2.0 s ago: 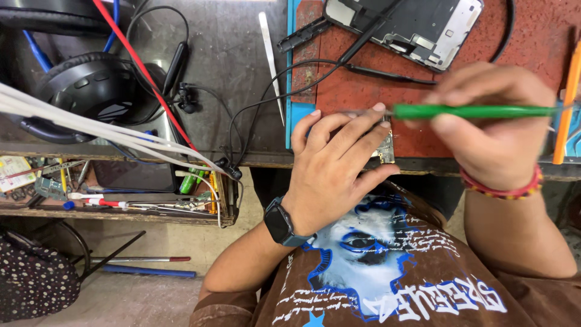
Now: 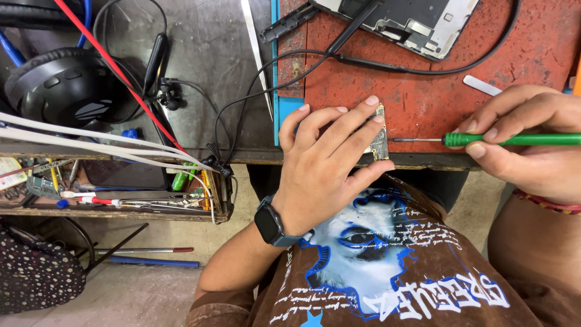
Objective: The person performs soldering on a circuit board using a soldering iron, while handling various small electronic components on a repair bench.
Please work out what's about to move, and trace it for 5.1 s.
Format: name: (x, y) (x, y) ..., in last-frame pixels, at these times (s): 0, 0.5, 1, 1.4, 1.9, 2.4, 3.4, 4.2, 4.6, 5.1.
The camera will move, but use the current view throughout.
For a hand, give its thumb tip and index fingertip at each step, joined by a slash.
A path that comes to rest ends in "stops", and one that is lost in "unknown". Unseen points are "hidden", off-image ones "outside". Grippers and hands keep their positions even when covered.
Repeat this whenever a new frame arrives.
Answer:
green soldering iron: (501, 139) (500, 138) (498, 138) (498, 134) (498, 134) (497, 134) (497, 136) (501, 138) (515, 129) (471, 115)
right hand: (476, 140)/(495, 136) (475, 139)/(494, 135) (475, 138)/(494, 134) (475, 134)/(495, 130) (473, 134)/(494, 131) (475, 134)/(494, 131) (476, 136)/(495, 133) (478, 140)/(498, 135) (494, 131)/(520, 123) (462, 117)/(489, 106)

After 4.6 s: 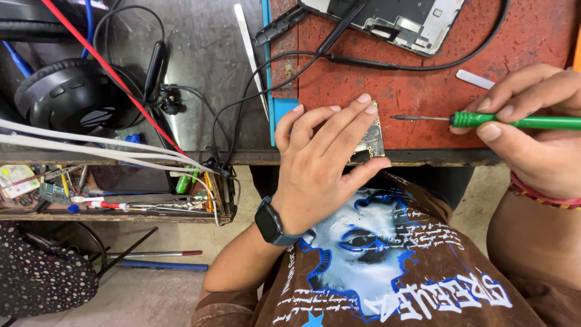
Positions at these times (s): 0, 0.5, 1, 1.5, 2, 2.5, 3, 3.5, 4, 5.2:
green soldering iron: (508, 121) (462, 108) (398, 88) (400, 86) (509, 126) (476, 153) (464, 158) (461, 159) (462, 159) (466, 159)
left hand: (384, 161)/(370, 111) (392, 167)/(375, 123) (387, 166)/(373, 128) (386, 165)/(374, 124) (377, 153)/(362, 113) (394, 155)/(353, 101) (387, 154)/(355, 105) stops
right hand: (487, 123)/(512, 115) (454, 111)/(479, 98) (381, 90)/(400, 83) (386, 92)/(404, 82) (491, 127)/(507, 116) (436, 147)/(467, 141) (420, 149)/(451, 145) (419, 150)/(450, 147) (420, 148)/(451, 146) (423, 146)/(457, 146)

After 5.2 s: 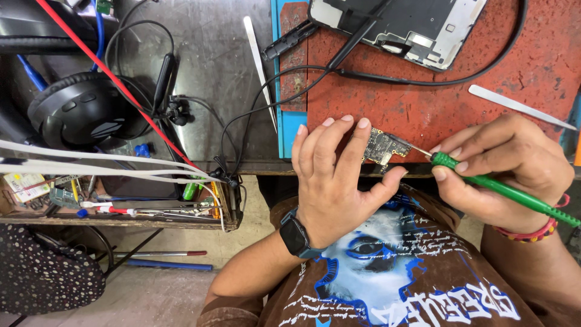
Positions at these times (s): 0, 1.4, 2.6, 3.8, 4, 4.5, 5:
green soldering iron: (479, 179) (500, 159) (511, 151) (416, 110) (411, 106) (403, 111) (415, 112)
small circuit board: (382, 147) (373, 136) (373, 136) (380, 127) stops
left hand: (399, 169)/(366, 123) (324, 192)/(312, 165) (126, 180)/(112, 168) (381, 181)/(369, 152) (380, 181)/(368, 153) unknown
right hand: (434, 163)/(469, 165) (470, 153)/(501, 153) (491, 150)/(509, 152) (403, 119)/(424, 110) (396, 115)/(416, 107) (390, 117)/(404, 110) (403, 119)/(421, 109)

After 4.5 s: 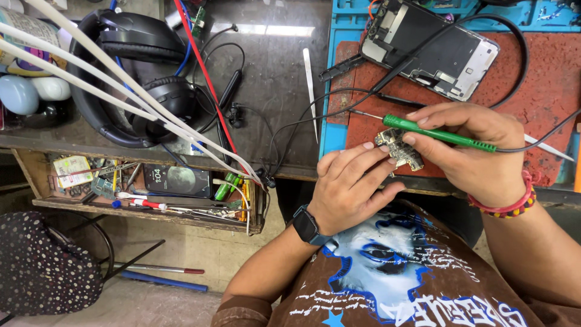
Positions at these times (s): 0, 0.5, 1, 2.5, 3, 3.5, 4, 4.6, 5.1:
green soldering iron: (423, 131) (433, 131) (509, 167) (495, 172) (497, 172) (496, 169) (496, 169) (500, 165) (484, 143)
right hand: (413, 136)/(424, 130) (423, 137)/(437, 129) (498, 167)/(511, 162) (468, 172)/(489, 172) (469, 172)/(490, 170) (470, 169)/(491, 167) (470, 167)/(491, 166) (474, 165)/(494, 164) (464, 143)/(489, 138)

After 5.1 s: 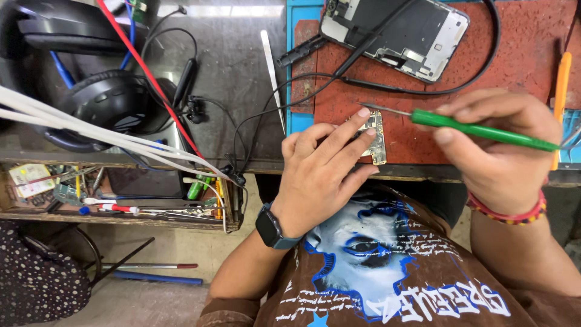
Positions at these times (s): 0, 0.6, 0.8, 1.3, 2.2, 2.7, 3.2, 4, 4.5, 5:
green soldering iron: (463, 127) (393, 112) (393, 110) (491, 146) (482, 146) (497, 144) (528, 183) outside outside (462, 163)
small circuit board: (373, 139) (375, 143) (375, 143) (373, 139) (372, 137) (371, 138) (365, 135) (269, 95) (238, 66) (239, 68)
left hand: (372, 170)/(371, 132) (374, 170)/(373, 133) (373, 170)/(372, 134) (378, 173)/(370, 135) (376, 168)/(370, 132) (380, 170)/(370, 133) (381, 168)/(368, 133) (301, 125)/(260, 90) (267, 80)/(224, 50) (460, 183)/(469, 165)
right hand: (443, 128)/(468, 121) (381, 119)/(389, 105) (382, 117)/(391, 102) (474, 146)/(482, 137) (448, 150)/(467, 143) (466, 143)/(486, 136) (491, 175)/(512, 175) outside (558, 161)/outside (484, 183)/(458, 160)

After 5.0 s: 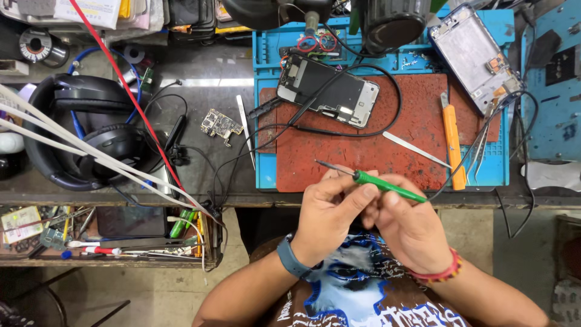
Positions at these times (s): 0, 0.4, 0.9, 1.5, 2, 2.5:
green soldering iron: (374, 181) (361, 180) (351, 191) (351, 194) (365, 239) (387, 246)
left hand: (368, 191)/(376, 180) (360, 191)/(359, 185) (351, 203)/(356, 186) (351, 205)/(357, 188) (367, 250)/(374, 227) (379, 255)/(389, 234)
right hand: (393, 196)/(377, 182) (488, 52)/(491, 44) (432, 5)/(440, 1) outside (361, 182)/(352, 170) (404, 309)/(385, 287)

